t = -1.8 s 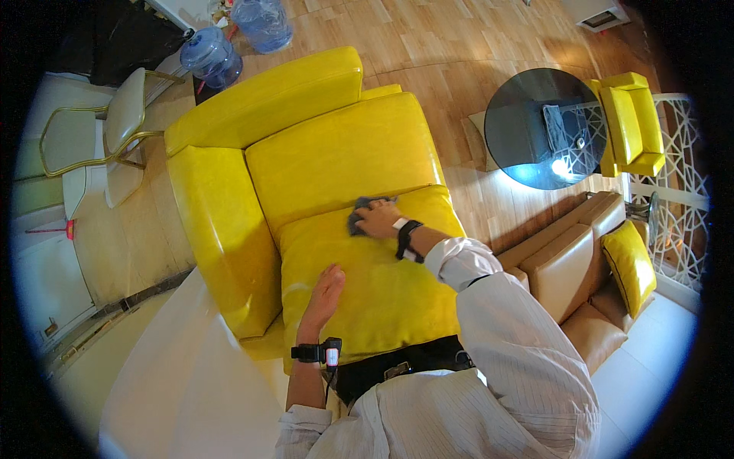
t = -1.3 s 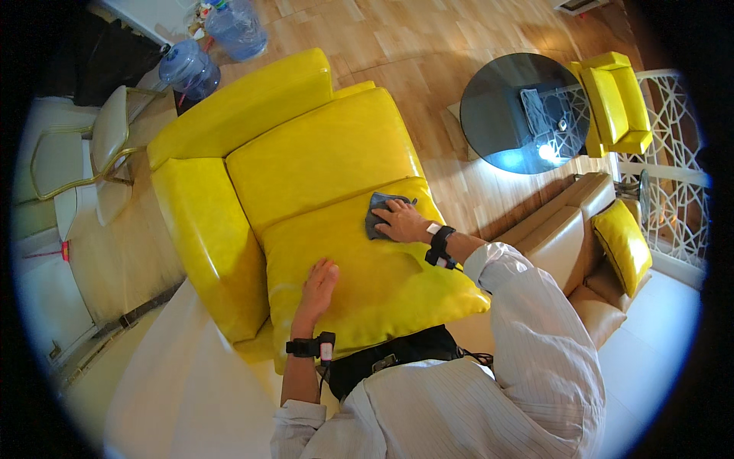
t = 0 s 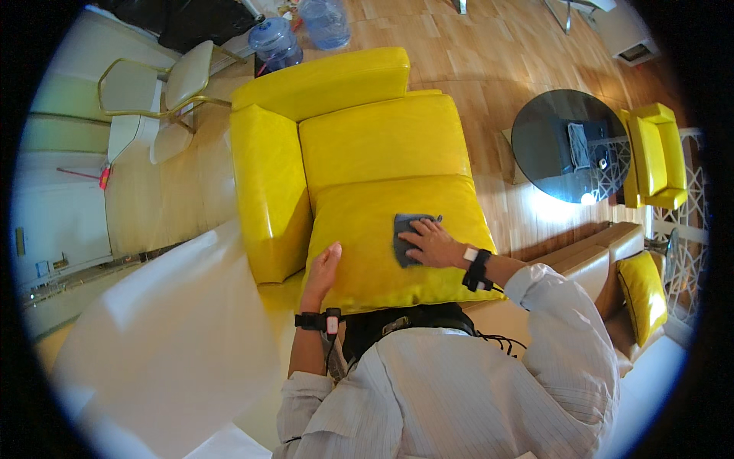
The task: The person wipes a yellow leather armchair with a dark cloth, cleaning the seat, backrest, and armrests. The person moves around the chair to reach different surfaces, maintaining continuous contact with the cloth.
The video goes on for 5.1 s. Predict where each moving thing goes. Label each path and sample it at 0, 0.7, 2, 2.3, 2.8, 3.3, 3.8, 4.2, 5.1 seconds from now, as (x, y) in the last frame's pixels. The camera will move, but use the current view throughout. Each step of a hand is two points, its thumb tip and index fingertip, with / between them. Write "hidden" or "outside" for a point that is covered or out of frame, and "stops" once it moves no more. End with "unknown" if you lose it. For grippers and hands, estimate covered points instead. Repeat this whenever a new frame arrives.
yellow leather cushion: (396, 241) (396, 240) (400, 221) (399, 186) (398, 184) (396, 181) (394, 188) (396, 192) (398, 196)
dark gray cloth: (413, 238) (385, 252) (464, 224) (414, 174) (296, 194) (337, 185) (428, 178) (496, 185) (511, 175)
left hand: (338, 247)/(339, 243) (317, 255)/(321, 252) (351, 261)/(346, 233) (327, 201)/(302, 179) (290, 224)/(263, 192) (316, 218)/(302, 186) (365, 214)/(359, 178) (411, 206)/(408, 166) (465, 179)/(466, 177)
right hand: (406, 256)/(398, 237) (381, 274)/(367, 255) (472, 245)/(450, 229) (419, 196)/(397, 174) (301, 221)/(278, 202) (339, 214)/(317, 189) (414, 214)/(408, 178) (478, 211)/(479, 180) (510, 194)/(506, 170)

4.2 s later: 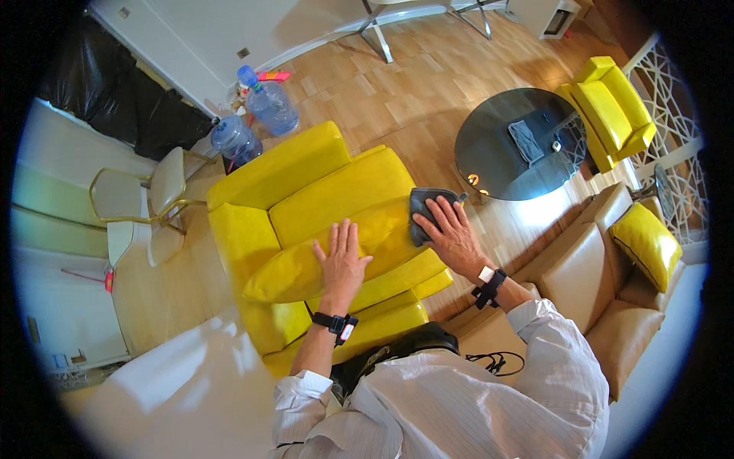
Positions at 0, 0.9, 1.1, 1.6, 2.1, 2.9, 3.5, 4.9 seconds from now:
yellow leather cushion: (350, 250) (339, 254) (344, 244) (346, 242) (341, 230) (342, 229) (292, 262) (297, 251)
dark gray cloth: (434, 215) (430, 203) (399, 180) (322, 221) (297, 228) (357, 219) (304, 245) (323, 233)
left hand: (367, 258)/(353, 225) (397, 221)/(397, 219) (369, 220)/(366, 206) (334, 238)/(311, 202) (281, 255)/(267, 229) (310, 261)/(295, 232) (252, 308)/(230, 286) (300, 280)/(279, 253)
right hand: (427, 243)/(414, 217) (437, 220)/(421, 201) (419, 212)/(397, 185) (336, 246)/(314, 204) (303, 262)/(284, 224) (352, 249)/(340, 214) (313, 270)/(290, 252) (325, 258)/(308, 235)

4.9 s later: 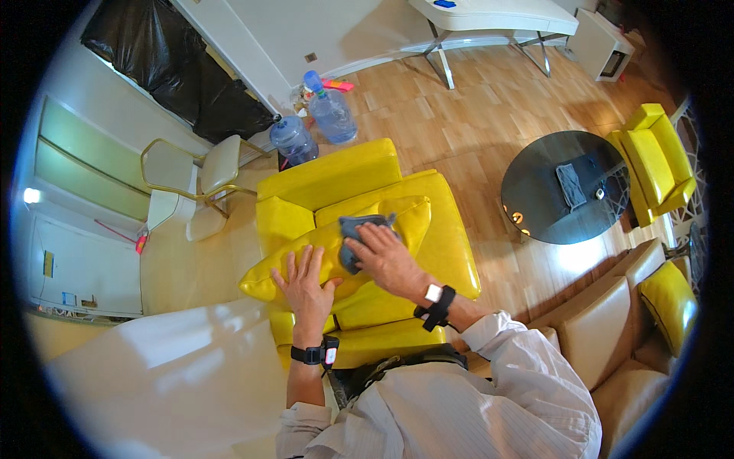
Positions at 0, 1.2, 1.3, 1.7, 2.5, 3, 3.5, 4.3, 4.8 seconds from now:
yellow leather cushion: (336, 252) (336, 270) (337, 274) (331, 261) (363, 272) (366, 276) stops
dark gray cloth: (364, 240) (430, 229) (435, 230) (404, 228) (383, 260) (387, 259) (411, 249) (410, 255) (404, 254)
left hand: (333, 280)/(319, 250) (414, 253)/(409, 228) (415, 248)/(413, 237) (361, 249)/(352, 243) (316, 315)/(291, 281) (306, 325)/(286, 286) (338, 309)/(328, 274) (330, 304)/(325, 270) (332, 302)/(325, 272)
right hand: (361, 264)/(350, 240) (432, 233)/(431, 213) (437, 233)/(435, 216) (412, 247)/(403, 212) (383, 282)/(371, 257) (387, 279)/(378, 257) (408, 269)/(400, 249) (407, 274)/(401, 251) (400, 275)/(395, 252)

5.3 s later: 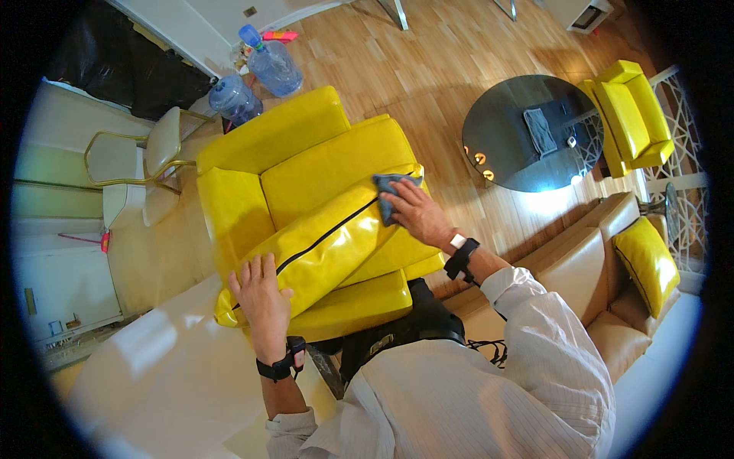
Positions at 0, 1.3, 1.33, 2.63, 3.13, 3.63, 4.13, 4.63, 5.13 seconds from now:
yellow leather cushion: (321, 243) (322, 262) (322, 262) (329, 235) (336, 236) (319, 262) (329, 252) (313, 265) (297, 269)
dark gray cloth: (396, 196) (413, 193) (415, 191) (341, 212) (327, 231) (399, 201) (274, 289) (352, 234) (334, 237)
left hand: (285, 292)/(268, 256) (385, 230)/(375, 216) (385, 229)/(376, 219) (258, 274)/(238, 257) (268, 294)/(237, 263) (245, 320)/(222, 302) (253, 322)/(230, 304) (245, 330)/(216, 306) (296, 304)/(265, 267)
right hand: (394, 217)/(384, 195) (409, 210)/(402, 190) (411, 209)/(404, 189) (353, 239)/(332, 214) (341, 259)/(319, 232) (403, 226)/(387, 203) (301, 311)/(269, 296) (361, 264)/(338, 243) (349, 262)/(324, 243)

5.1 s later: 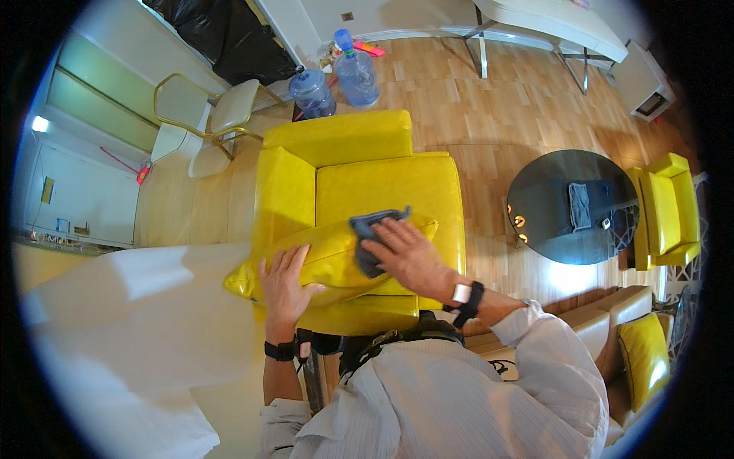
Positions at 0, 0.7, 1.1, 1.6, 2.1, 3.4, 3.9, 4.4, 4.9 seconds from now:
yellow leather cushion: (333, 258) (330, 259) (323, 271) (343, 266) (348, 259) (345, 254) (353, 251) (348, 252) (347, 258)
dark gray cloth: (377, 240) (415, 232) (398, 247) (411, 243) (377, 247) (434, 229) (430, 218) (439, 219) (437, 223)
left hand: (319, 289)/(305, 246) (358, 274)/(350, 245) (351, 277)/(352, 275) (343, 290)/(316, 252) (338, 283)/(314, 250) (347, 272)/(329, 245) (348, 263)/(329, 236) (355, 263)/(335, 238) (357, 267)/(340, 245)
right hand: (382, 266)/(367, 241) (420, 250)/(412, 225) (406, 269)/(390, 245) (408, 269)/(395, 246) (385, 272)/(365, 252) (435, 250)/(420, 231) (432, 243)/(418, 220) (444, 241)/(427, 222) (447, 244)/(427, 228)

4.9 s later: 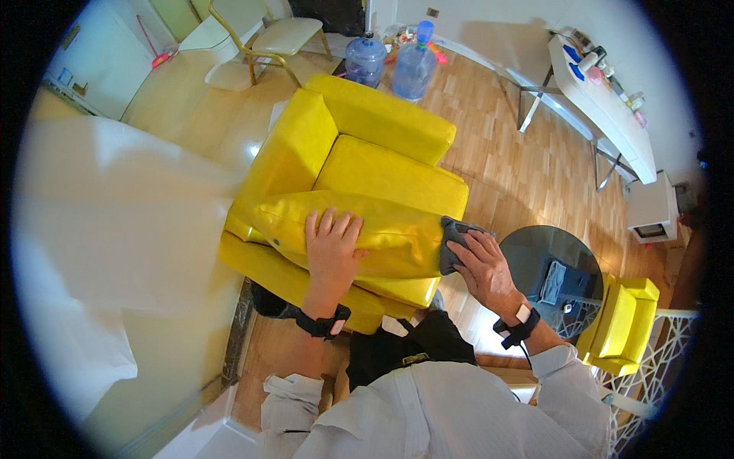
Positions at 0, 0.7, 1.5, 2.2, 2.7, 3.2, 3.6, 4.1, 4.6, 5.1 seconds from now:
yellow leather cushion: (358, 236) (368, 237) (398, 232) (410, 238) (413, 234) (405, 234) (445, 249) (478, 317) (449, 408) (372, 447)
dark gray cloth: (461, 243) (453, 231) (471, 221) (441, 227) (484, 227) (490, 219) (535, 165) (559, 140) (478, 276) (400, 370)
left hand: (362, 250)/(358, 221) (374, 249)/(374, 215) (399, 245)/(402, 209) (385, 244)/(377, 233) (425, 256)/(427, 216) (402, 234)/(401, 222) (431, 279)/(426, 256) (467, 353)/(456, 347) (431, 423)/(419, 430) outside
right hand: (459, 266)/(452, 244) (460, 252)/(443, 235) (471, 244)/(465, 217) (436, 252)/(431, 221) (480, 249)/(478, 225) (493, 230)/(485, 208) (547, 176)/(527, 151) (579, 153)/(553, 126) (497, 273)/(467, 258) (405, 373)/(384, 365)

